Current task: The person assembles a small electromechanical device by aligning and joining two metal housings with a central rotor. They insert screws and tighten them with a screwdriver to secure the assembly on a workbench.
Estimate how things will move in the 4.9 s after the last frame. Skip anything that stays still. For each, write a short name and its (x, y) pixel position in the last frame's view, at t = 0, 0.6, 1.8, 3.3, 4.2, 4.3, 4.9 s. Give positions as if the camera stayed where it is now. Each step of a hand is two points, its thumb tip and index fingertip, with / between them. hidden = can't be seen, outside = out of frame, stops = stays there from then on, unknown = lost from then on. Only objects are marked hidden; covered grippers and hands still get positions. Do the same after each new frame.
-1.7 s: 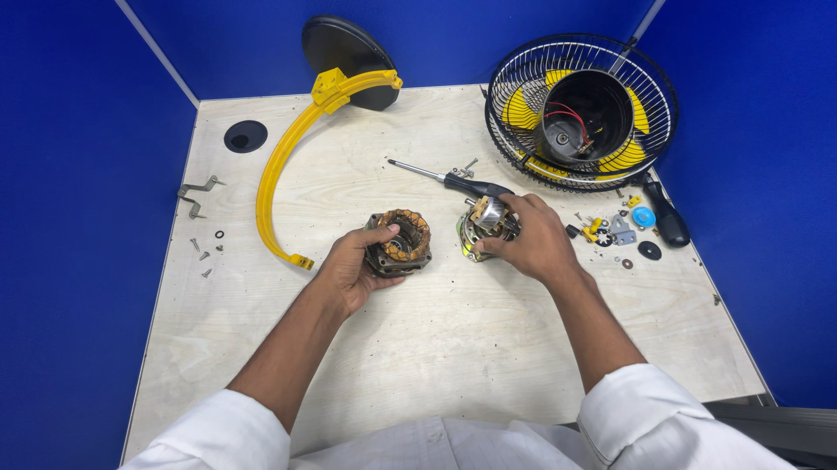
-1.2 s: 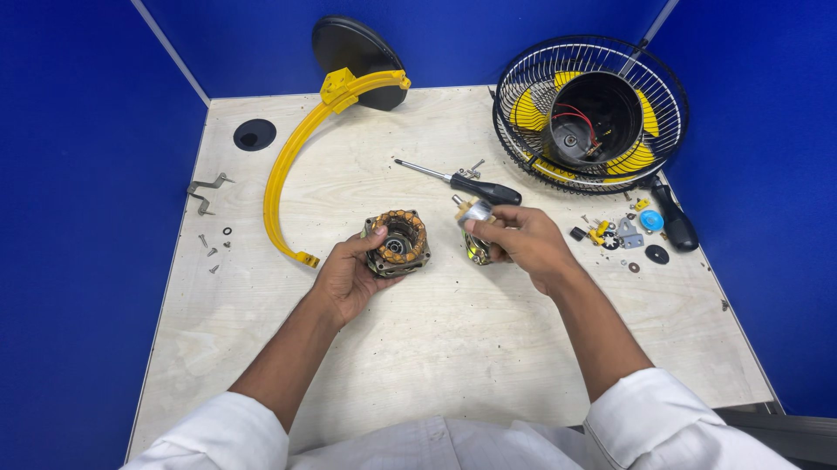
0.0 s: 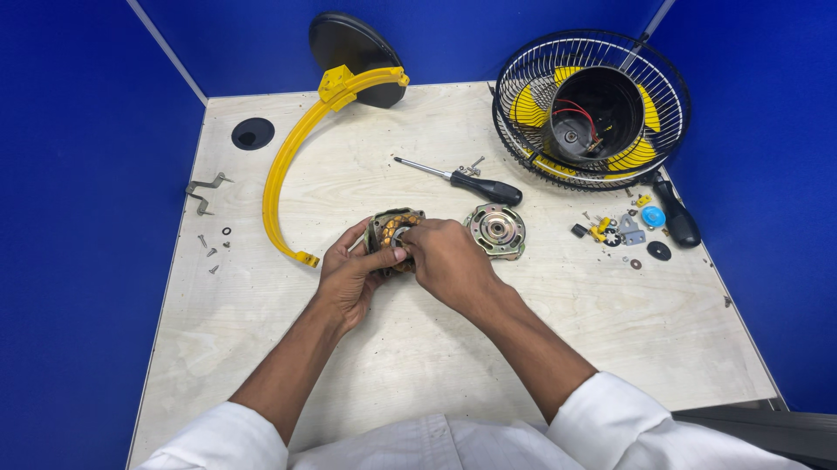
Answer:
copper-wound stator in metal housing: (390, 236) (387, 235) (389, 237) (421, 217) (426, 224) (427, 223) (402, 221)
left hand: (399, 253)/(376, 219) (397, 247)/(375, 214) (394, 243)/(373, 217) (435, 268)/(410, 193) (406, 225)/(390, 215) (398, 222)/(384, 217) (382, 235)/(379, 200)
right hand: (414, 247)/(406, 243) (407, 242)/(400, 236) (407, 248)/(414, 222) (440, 254)/(429, 246) (439, 247)/(430, 237) (440, 243)/(431, 236) (428, 236)/(416, 239)

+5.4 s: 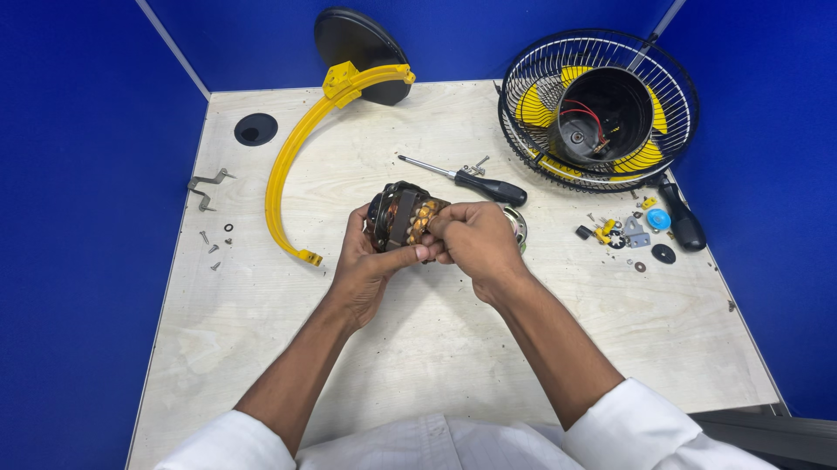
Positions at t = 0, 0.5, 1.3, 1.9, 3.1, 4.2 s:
copper-wound stator in metal housing: (403, 219) (403, 219) (413, 233) (406, 234) (377, 224) (372, 223)
rotor with steel shaft: hidden (404, 218) (420, 230) (414, 229) (402, 220) hidden
round metal motor end cap: (514, 228) (514, 228) (514, 228) (514, 228) (487, 226) (425, 222)
left hand: (420, 251)/(387, 205) (384, 224)/(407, 211) (400, 223)/(422, 222) (406, 232)/(403, 226) (400, 225)/(369, 218) (398, 227)/(374, 212)
right hand: (433, 222)/(424, 233) (401, 270)/(419, 177) (410, 282)/(411, 195) (419, 239)/(421, 224) (465, 246)/(503, 209) (416, 219)/(438, 203)

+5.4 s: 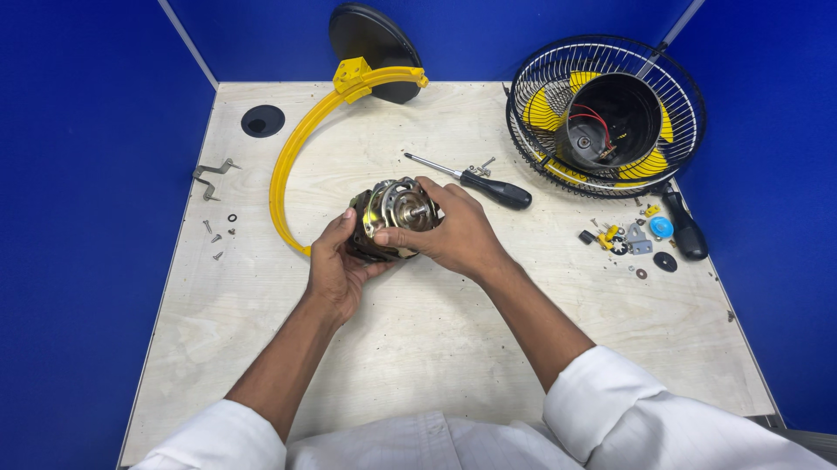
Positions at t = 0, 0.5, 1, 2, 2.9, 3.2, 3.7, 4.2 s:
copper-wound stator in metal housing: (370, 231) (390, 238) (390, 243) (412, 233) (396, 224) (392, 208) (392, 207) (396, 202)
rotor with steel shaft: (420, 210) (418, 233) (412, 235) (440, 262) (429, 249) (423, 246) (426, 248) (433, 241)
round metal motor end cap: (403, 213) (405, 227) (401, 231) (431, 245) (416, 231) (413, 221) (410, 220) (412, 211)
black-handled Phillips screwdriver: (471, 179) (471, 179) (471, 179) (471, 179) (471, 179) (471, 179) (464, 177) (444, 192)
left hand: (347, 207)/(374, 209) (387, 233)/(396, 227) (393, 240)/(395, 227) (439, 276)/(392, 208) (419, 258)/(387, 214) (409, 250)/(369, 186) (411, 252)/(372, 187) (414, 247)/(385, 175)
right hand: (376, 245)/(424, 185) (381, 272)/(427, 198) (391, 279)/(426, 211) (442, 272)/(438, 229) (439, 257)/(436, 256) (433, 249)/(436, 255) (497, 209)/(485, 180) (469, 204)/(468, 200)

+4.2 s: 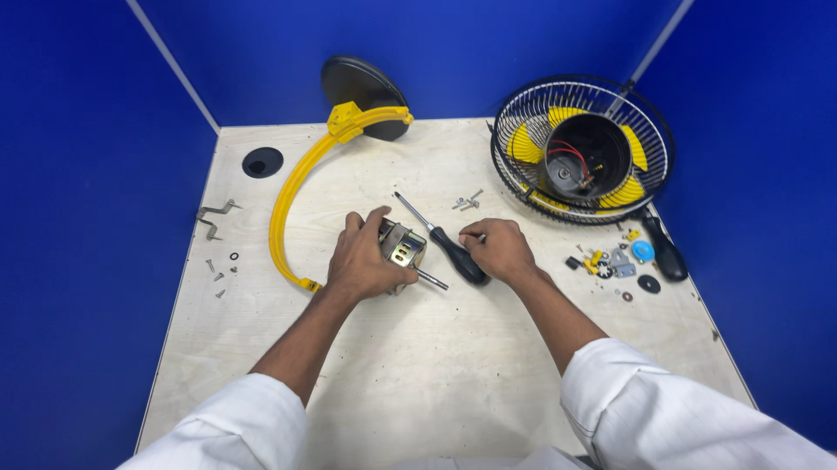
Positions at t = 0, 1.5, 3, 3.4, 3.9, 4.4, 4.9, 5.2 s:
rotor with steel shaft: (430, 278) (420, 280) (420, 284) (424, 281) (429, 268) (430, 256) stops
left hand: (412, 285)/(382, 217) (402, 286)/(392, 224) (399, 290)/(395, 228) (401, 289)/(392, 224) (411, 280)/(387, 225) (423, 270)/(378, 219) (429, 265)/(375, 219) (426, 260)/(373, 220)
right hand: (463, 240)/(462, 236) (413, 243)/(414, 237) (413, 237)/(416, 229) (415, 234)/(412, 231) (441, 212)/(441, 207) (458, 195)/(456, 189) (439, 212)/(437, 210) (449, 218)/(442, 213)

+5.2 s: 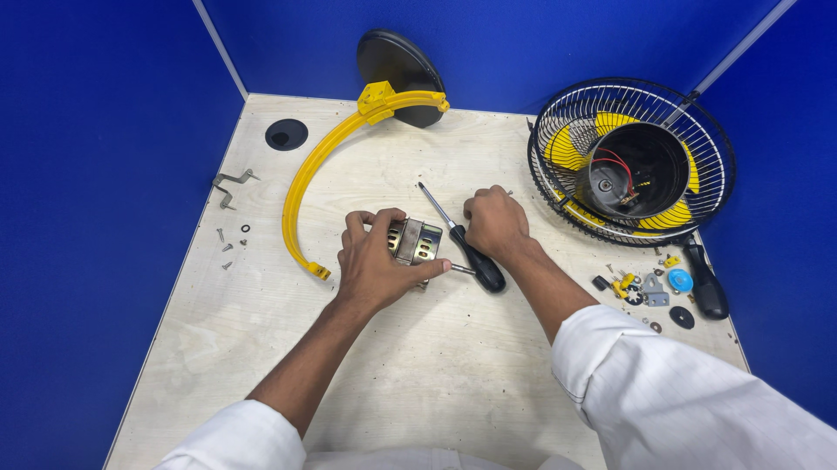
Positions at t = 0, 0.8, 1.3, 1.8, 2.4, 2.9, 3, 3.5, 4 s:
copper-wound stator in metal housing: (411, 242) (406, 267) stops
rotor with steel shaft: (459, 268) (450, 283) (450, 283) (450, 283) (450, 283) (450, 283) (450, 283) hidden hidden
round metal motor end cap: (428, 245) (425, 272) stops
left hand: (448, 272)/(398, 218) (406, 220)/(407, 211) (396, 229)/(395, 224) (399, 233)/(406, 230) stops
right hand: (478, 228)/(471, 221) (414, 215)/(416, 206) (421, 222)/(424, 217) (433, 240)/(431, 233) stops

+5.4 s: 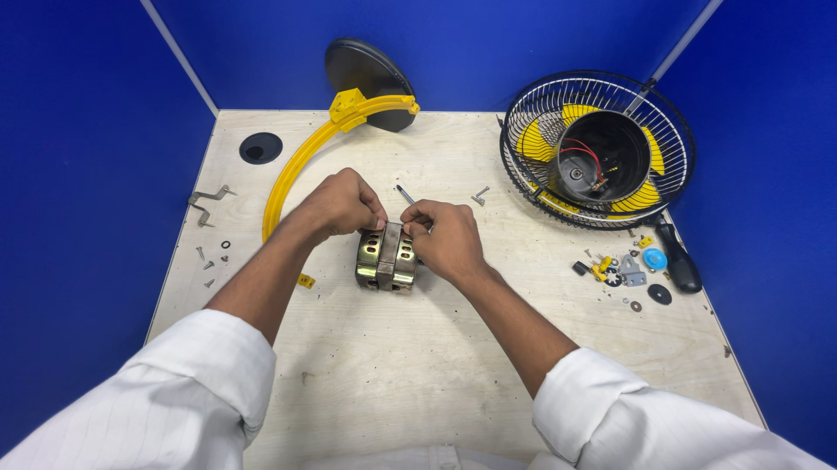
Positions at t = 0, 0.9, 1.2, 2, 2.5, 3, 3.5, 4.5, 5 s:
copper-wound stator in metal housing: (386, 257) (383, 261) (381, 261) (391, 242) (393, 238) (381, 235) (359, 224) stops
rotor with steel shaft: hidden hidden hidden hidden (428, 280) (411, 272) (387, 259) stops
round metal motor end cap: (404, 260) (400, 268) (399, 268) (403, 253) (406, 246) (394, 246) (370, 237) stops
black-handled Phillips screwdriver: (408, 198) (408, 198) (408, 198) (408, 198) (408, 198) (442, 238) (444, 268) (445, 260) (444, 260)
left hand: (381, 229)/(382, 225) (376, 233)/(383, 227) (376, 231)/(380, 228) (424, 278)/(375, 230) (413, 270)/(380, 227) (401, 261)/(376, 217) (375, 246)/(360, 202) (378, 244)/(360, 201) (378, 241)/(361, 209)
right hand: (408, 226)/(404, 221) (410, 235)/(408, 229) (407, 234)/(405, 228) (408, 235)/(405, 225) (428, 233)/(425, 223) (456, 275)/(470, 250) (483, 295)/(467, 289) (473, 299)/(475, 268) (469, 287)/(474, 272)

